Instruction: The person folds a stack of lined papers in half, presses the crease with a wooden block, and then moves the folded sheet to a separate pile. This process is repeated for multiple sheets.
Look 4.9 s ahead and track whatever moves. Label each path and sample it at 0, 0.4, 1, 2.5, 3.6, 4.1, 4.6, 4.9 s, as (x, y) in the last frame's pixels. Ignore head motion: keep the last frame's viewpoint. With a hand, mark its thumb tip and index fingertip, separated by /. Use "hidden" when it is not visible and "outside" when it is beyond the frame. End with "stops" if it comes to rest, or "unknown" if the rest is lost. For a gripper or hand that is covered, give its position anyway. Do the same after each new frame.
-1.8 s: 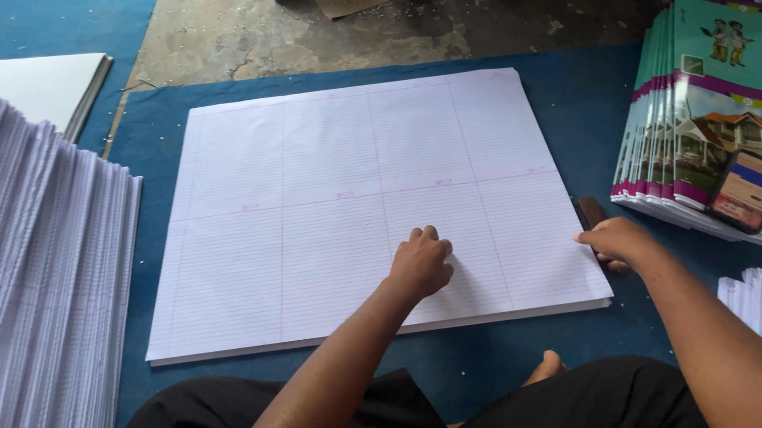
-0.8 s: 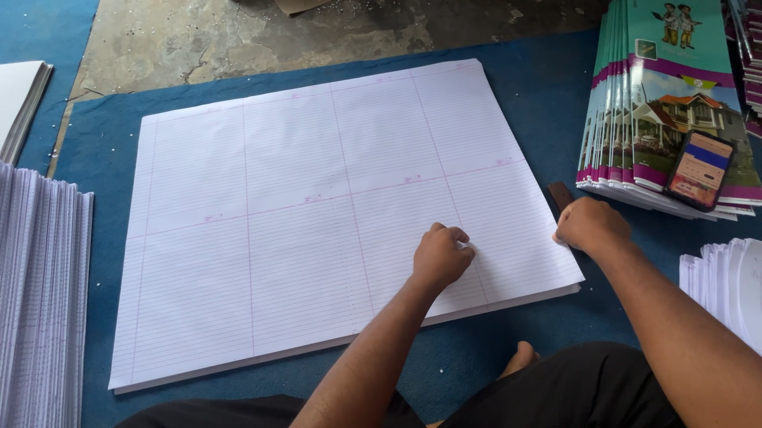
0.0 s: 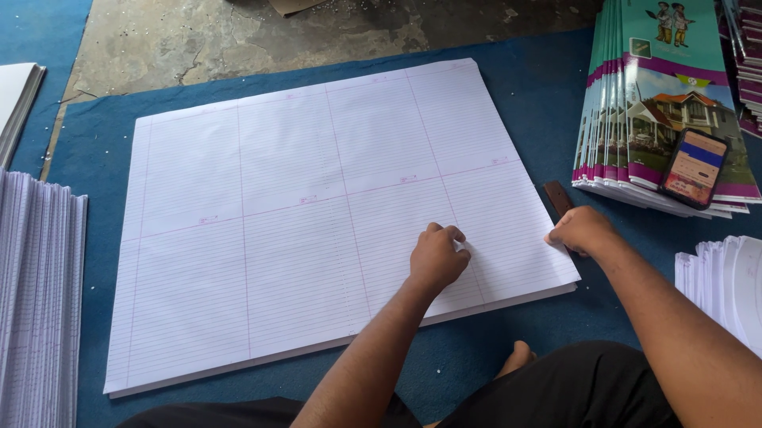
bunch of large lined paper sheets: (333, 206) (333, 206) (334, 205) (349, 195) (343, 198) stops
left hand: (465, 255)/(461, 242) (464, 255)/(461, 241) (506, 244)/(497, 237) (439, 148)/(457, 157) (486, 162)/(448, 141) (495, 159)/(481, 160) (489, 163)/(482, 161) (484, 166)/(481, 155)
right hand: (547, 240)/(556, 238) (548, 242)/(554, 235) (567, 264)/(573, 281) (558, 288)/(570, 290) (550, 291)/(564, 290) stops

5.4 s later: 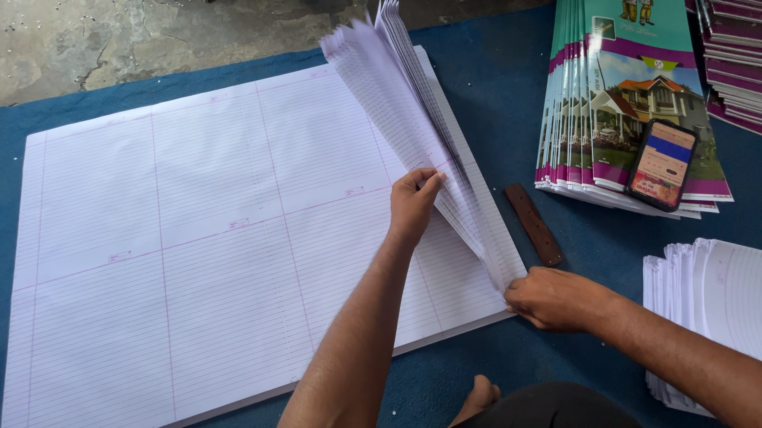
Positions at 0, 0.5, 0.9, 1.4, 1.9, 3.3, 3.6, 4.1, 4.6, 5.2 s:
bunch of large lined paper sheets: (277, 219) (282, 218) (282, 218) (283, 218) (289, 216) (254, 232) (240, 238) (272, 227) (219, 237) (174, 256)
left hand: (442, 175)/(443, 178) (433, 173)/(436, 181) (434, 164)/(434, 161) (460, 180)/(446, 163) (512, 334)/(518, 250) (398, 167)/(400, 180) (347, 195)/(351, 204) (242, 238)/(238, 243) (150, 260)/(145, 262) (52, 293)/(49, 296)
right hand: (511, 314)/(527, 314) (492, 281)/(532, 284) (459, 198)/(473, 182) (501, 178)/(489, 188) (507, 179)/(496, 186) (403, 180)/(412, 187) (351, 210)/(364, 215) (342, 232)/(356, 190) (295, 251)/(310, 198) (255, 266)/(272, 206)

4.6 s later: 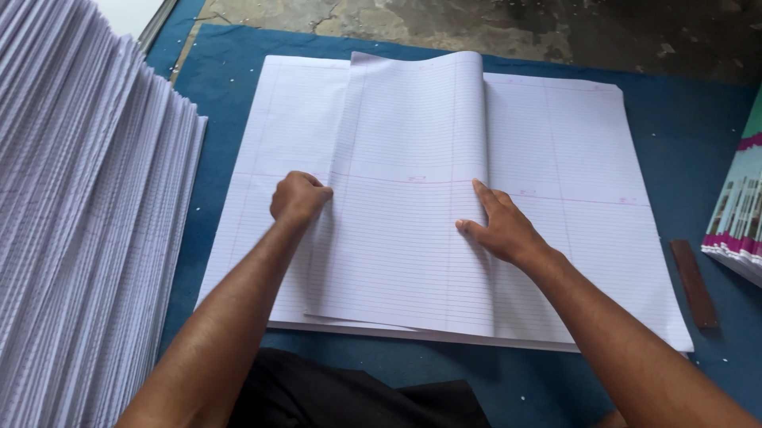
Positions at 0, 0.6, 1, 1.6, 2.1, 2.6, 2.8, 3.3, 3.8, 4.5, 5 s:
bunch of large lined paper sheets: (393, 193) (349, 196) (339, 194) (338, 190) (339, 191) (340, 190) (340, 191) (342, 190) (334, 191) stops
dark brown wooden block: (694, 283) (694, 283) (694, 283) (694, 283) (694, 283) (694, 283) (694, 283) (694, 283) (694, 283) (688, 292) (640, 233)
left hand: (330, 193)/(322, 194) (249, 194)/(244, 196) (236, 194)/(233, 195) (235, 194)/(231, 196) (234, 193)/(234, 195) (276, 192)/(282, 187) (336, 210)/(341, 207) (389, 237)/(378, 189) (380, 242)/(383, 187) stops
right hand: (460, 225)/(481, 183) (416, 226)/(441, 181) (408, 226)/(431, 179) (416, 195)/(438, 168) (412, 201)/(435, 169) (403, 207)/(433, 171) (402, 208)/(433, 172) (409, 204)/(434, 174) (561, 227)/(571, 205) (684, 299)/(704, 289) (635, 243)/(640, 232)

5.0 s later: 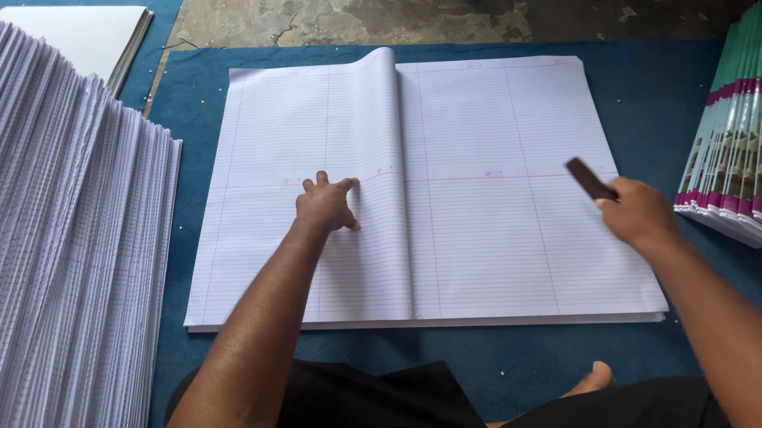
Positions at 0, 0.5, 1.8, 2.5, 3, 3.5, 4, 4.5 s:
dark brown wooden block: (599, 190) (419, 203) (403, 157) (404, 92) (404, 66) (397, 90) (402, 151) (403, 213)
left hand: (358, 231)/(355, 181) (357, 232)/(354, 180) (358, 228)/(352, 170) (357, 227)/(350, 168) (355, 225)/(349, 167) (356, 229)/(349, 167) (360, 231)/(334, 176) (354, 224)/(335, 205)
right hand: (600, 202)/(605, 191) (430, 205)/(425, 204) (415, 169)/(404, 146) (414, 104)/(412, 81) (414, 80)/(418, 57) (405, 104)/(403, 81) (413, 162)/(402, 140) (413, 221)/(396, 201)

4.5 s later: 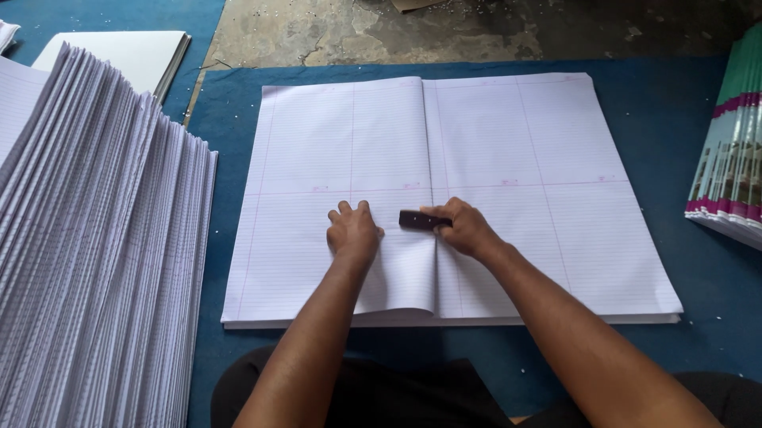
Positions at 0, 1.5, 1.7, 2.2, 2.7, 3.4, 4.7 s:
bunch of large lined paper sheets: (337, 196) (337, 199) (338, 200) (338, 199) (338, 197) (341, 197) (411, 195)
dark brown wooden block: (431, 221) (473, 237) (525, 216) (548, 218) (555, 224) stops
left hand: (382, 232)/(364, 215) (378, 232)/(362, 222) (378, 232)/(362, 223) (380, 231)/(363, 223) (372, 225)/(354, 223) (282, 232)/(277, 223) (326, 224)/(325, 219)
right hand: (437, 231)/(421, 211) (482, 246)/(469, 222) (531, 227)/(530, 200) (551, 227)/(551, 214) (456, 219)/(467, 206) (421, 201)/(422, 216) (489, 194)/(491, 192)

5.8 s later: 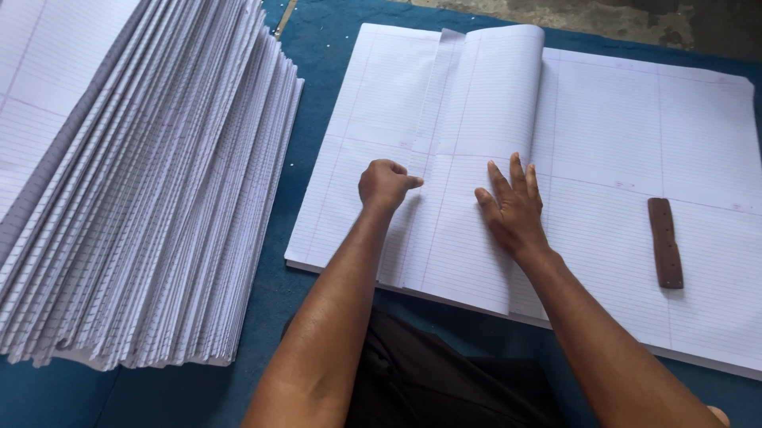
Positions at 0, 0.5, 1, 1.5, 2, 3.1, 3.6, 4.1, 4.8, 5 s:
bunch of large lined paper sheets: (474, 166) (467, 163) (468, 164) (467, 164) (468, 164) (461, 168) stops
dark brown wooden block: (666, 243) (666, 243) (666, 243) (666, 243) (666, 243) (655, 246) (591, 199) (495, 201) (513, 151) (514, 123)
left hand: (423, 182)/(403, 177) (423, 188)/(402, 177) (417, 186)/(405, 178) (412, 183)/(407, 176) (405, 182)/(407, 176) (435, 214)/(433, 169) (436, 215)/(437, 150) (435, 213)/(436, 147) (432, 209)/(435, 147) (430, 209)/(432, 147)
right hand: (477, 193)/(491, 165) (474, 182)/(494, 158) (472, 188)/(499, 158) (467, 190)/(495, 159) (464, 191)/(494, 161) (649, 250)/(670, 255) (590, 214)/(591, 210) (500, 213)/(487, 192) (515, 167)/(510, 144) (515, 141)/(512, 118)

